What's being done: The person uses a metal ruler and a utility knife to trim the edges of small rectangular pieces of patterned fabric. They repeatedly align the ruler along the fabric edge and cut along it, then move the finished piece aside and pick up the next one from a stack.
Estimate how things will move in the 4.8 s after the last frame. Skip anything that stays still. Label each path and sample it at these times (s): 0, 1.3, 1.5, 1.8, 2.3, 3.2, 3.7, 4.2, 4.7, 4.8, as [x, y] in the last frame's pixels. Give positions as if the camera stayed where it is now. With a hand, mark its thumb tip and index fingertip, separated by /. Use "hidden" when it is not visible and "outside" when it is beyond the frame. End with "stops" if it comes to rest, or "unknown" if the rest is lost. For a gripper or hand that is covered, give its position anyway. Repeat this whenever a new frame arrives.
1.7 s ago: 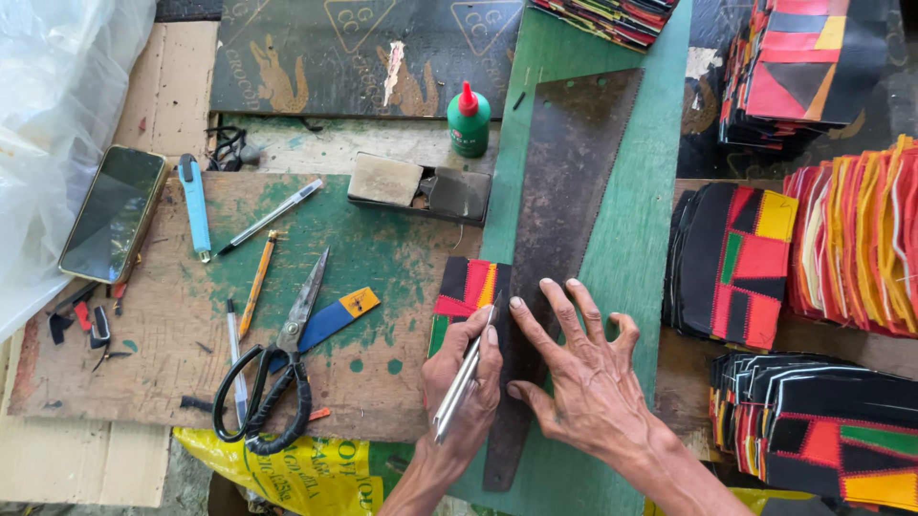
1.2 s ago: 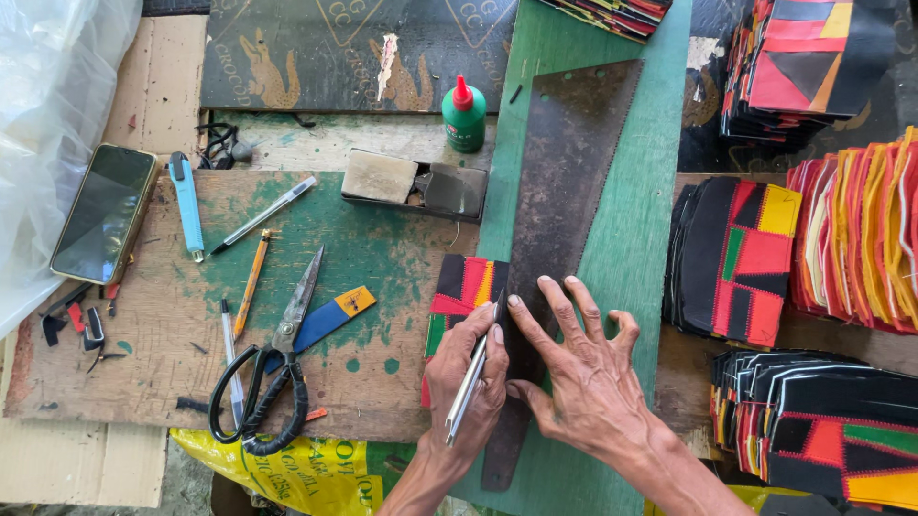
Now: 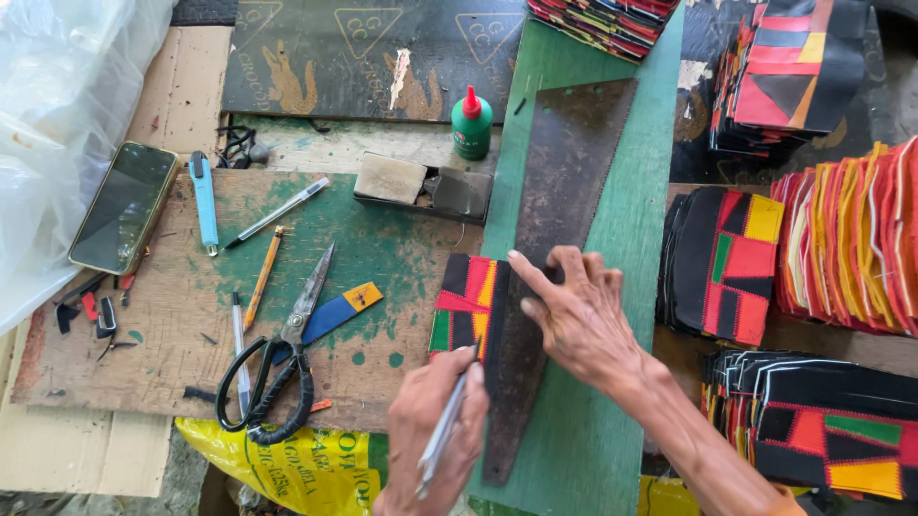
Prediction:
silver utility knife: [446, 420] [355, 445] [379, 438] [446, 419] [468, 425] [481, 431] [494, 434] [493, 434] [470, 430] [472, 430]
rusty tapered metal ruler blade: [555, 236] [582, 234] stops
patchwork fabric piece with brown patch: [465, 315] [502, 386] [511, 385] [521, 390] stops
left hand: [474, 377]/[467, 356] [369, 417]/[369, 384] [401, 409]/[397, 374] [471, 381]/[470, 351] [482, 392]/[479, 362] [493, 389]/[489, 362] [502, 380]/[498, 357] [500, 389]/[500, 366] [486, 390]/[482, 361] [488, 388]/[484, 359]
right hand: [531, 308]/[516, 261] [479, 367]/[472, 300] [525, 325]/[539, 298] [538, 332]/[543, 308] [541, 334]/[526, 315] [545, 327]/[529, 311] [544, 329]/[521, 308] stops

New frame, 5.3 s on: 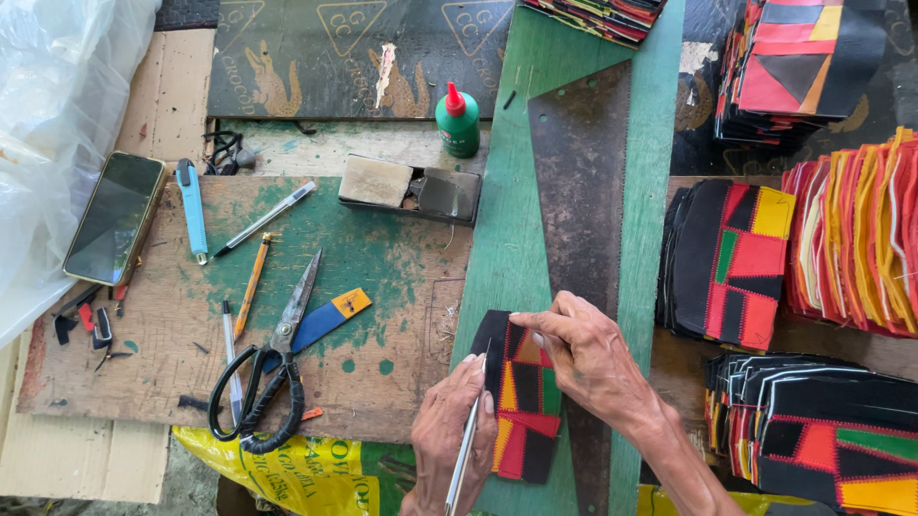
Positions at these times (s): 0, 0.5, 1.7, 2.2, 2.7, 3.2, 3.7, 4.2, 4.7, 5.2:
silver utility knife: [466, 441] [474, 447] [455, 423] [469, 433] [473, 438] [477, 439] [488, 445] [483, 438] [396, 448] [441, 365]
left hand: [484, 399]/[477, 369] [490, 396]/[483, 367] [480, 380]/[479, 353] [487, 397]/[485, 371] [492, 400]/[489, 370] [495, 400]/[493, 370] [505, 399]/[498, 369] [496, 396]/[496, 370] [380, 401]/[388, 375] [494, 387]/[490, 350]
right hand: [539, 335]/[514, 316] [538, 335]/[515, 316] [532, 351]/[513, 314] [539, 348]/[517, 315] [539, 347]/[517, 316] [538, 347]/[518, 316] [540, 346]/[516, 315] [538, 344]/[515, 312] [534, 349]/[521, 301] [548, 356]/[548, 300]

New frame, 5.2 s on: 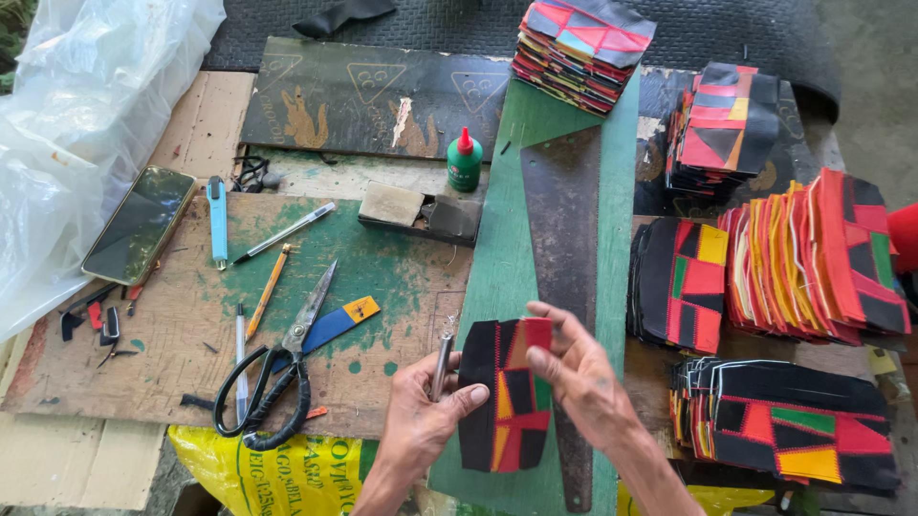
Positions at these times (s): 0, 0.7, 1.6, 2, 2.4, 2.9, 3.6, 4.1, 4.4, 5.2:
silver utility knife: [442, 368] [436, 363] [442, 367] [442, 364] [415, 338] [407, 326] [421, 396] [497, 459] [503, 473] [505, 491]
rusty tapered metal ruler blade: [562, 275] [562, 275] [562, 275] [562, 275] [562, 275] [562, 245] [546, 274] [528, 262] stops
patchwork fabric piece with brown patch: [505, 394] [815, 394] [772, 412] stops
patchwork fabric piece with yellow corner: [684, 284] [684, 284] [694, 274] [657, 197] [473, 335] [459, 322] [446, 320] stops
left hand: [491, 386]/[485, 357] [465, 376]/[456, 356] [468, 380]/[461, 365] [467, 378]/[462, 364] [445, 356]/[442, 338] [429, 343]/[424, 327] [441, 401]/[435, 399] [499, 483]/[473, 431] [483, 473]/[488, 447] [488, 475]/[474, 443]
right hand: [538, 358]/[534, 315] [879, 413]/outside [678, 247]/[679, 195] [707, 204]/[726, 162] [510, 384]/[525, 344] [566, 400]/[607, 335] [553, 377]/[556, 370] [520, 329]/[532, 286] [503, 324]/[505, 281] [501, 324]/[503, 281]

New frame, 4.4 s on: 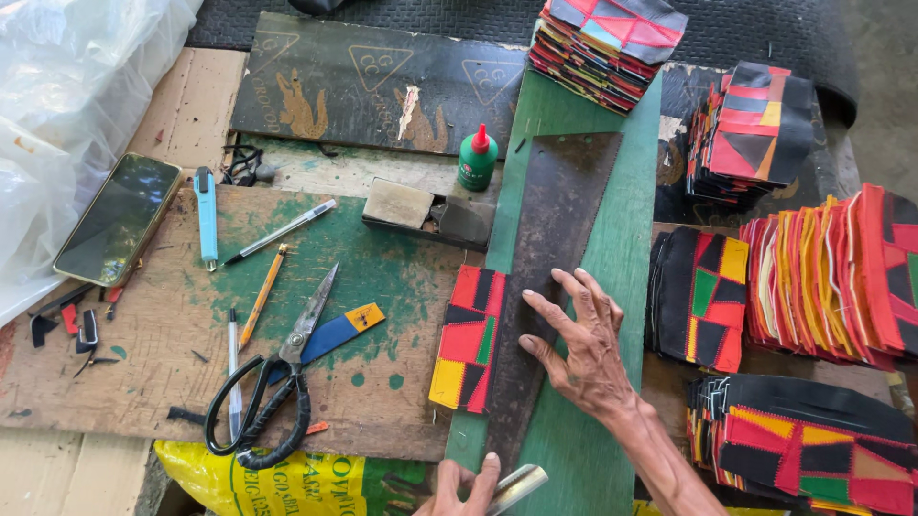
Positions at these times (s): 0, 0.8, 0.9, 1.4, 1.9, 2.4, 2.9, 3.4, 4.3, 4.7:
silver utility knife: [509, 490] [517, 514] [518, 515] outside outside outside outside outside [453, 498] [426, 474]
left hand: [487, 489]/[493, 463] [497, 496]/[483, 463] [497, 495]/[482, 461] [502, 499]/[485, 463] [502, 497]/[486, 466] [503, 502]/[487, 468] [504, 500]/[486, 468] [499, 503]/[485, 468] [464, 477]/[459, 459] [440, 444]/[448, 422]
right hand: [524, 342]/[528, 295] [522, 341]/[525, 296] [522, 341]/[523, 297] [522, 341]/[520, 298] [521, 342]/[515, 306] [521, 343]/[514, 307] [521, 344]/[514, 306] [502, 394]/[508, 301] [503, 395]/[510, 310] [503, 392]/[512, 308]

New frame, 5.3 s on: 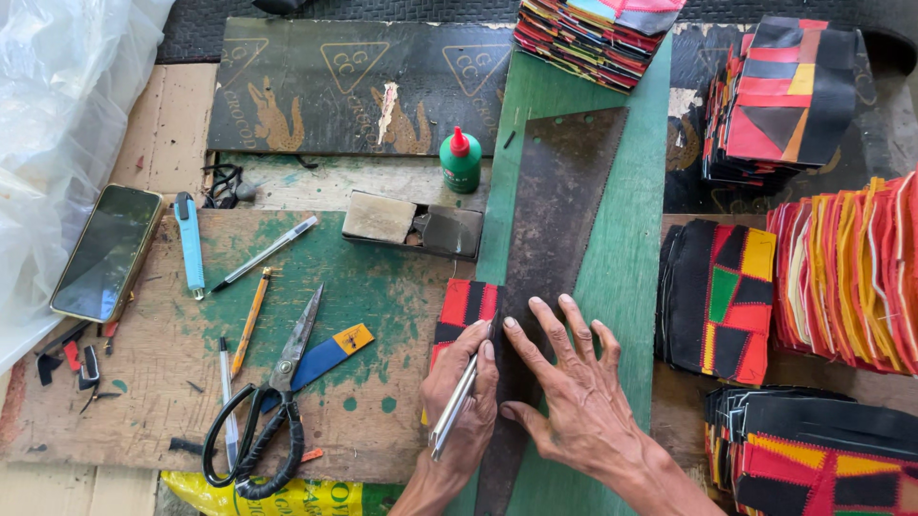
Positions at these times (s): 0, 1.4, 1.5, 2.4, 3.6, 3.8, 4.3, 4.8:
silver utility knife: [455, 401] [479, 430] [474, 476] [442, 489] [486, 400] [487, 401] [484, 457] [478, 499]
left hand: [486, 349]/[482, 324] [501, 377]/[496, 355] [497, 413]/[492, 386] [471, 435]/[468, 407] [507, 347]/[506, 334] [510, 349]/[507, 338] [506, 401]/[498, 375] [494, 449]/[491, 423]

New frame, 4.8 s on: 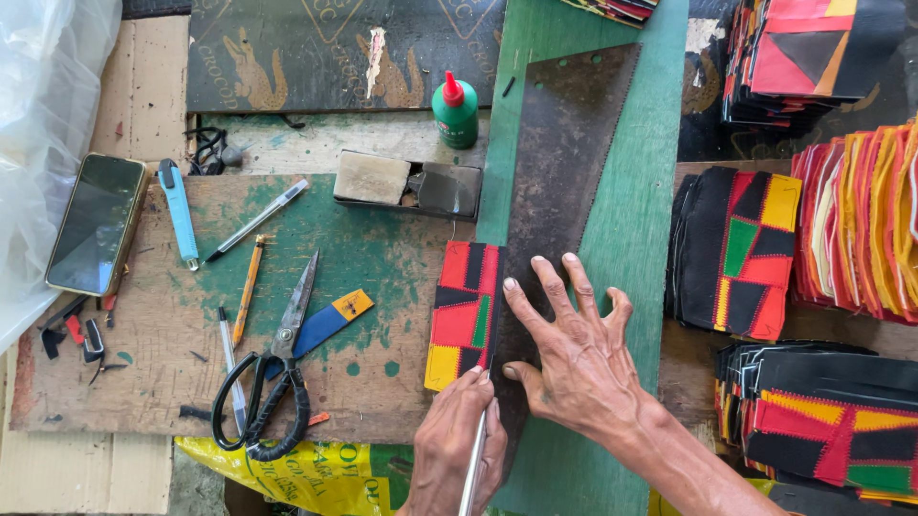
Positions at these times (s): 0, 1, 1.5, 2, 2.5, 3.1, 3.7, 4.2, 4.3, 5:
silver utility knife: [475, 456] [462, 365] [484, 360] [484, 366] [479, 489] [506, 488] stops
rusty tapered metal ruler blade: [548, 225] [548, 225] [548, 225] [548, 225] [538, 236] [544, 245] [547, 241] stops
left hand: [491, 407]/[487, 383] [488, 314]/[480, 289] [506, 309]/[499, 294] [503, 325]/[497, 302] [472, 427]/[475, 399] [512, 451]/[482, 423] stops
right hand: [514, 373]/[507, 279] [515, 373]/[502, 277] [523, 371]/[505, 277] [524, 370]/[504, 280] [510, 362]/[505, 288] [523, 337]/[519, 287] [525, 336]/[517, 285] unknown

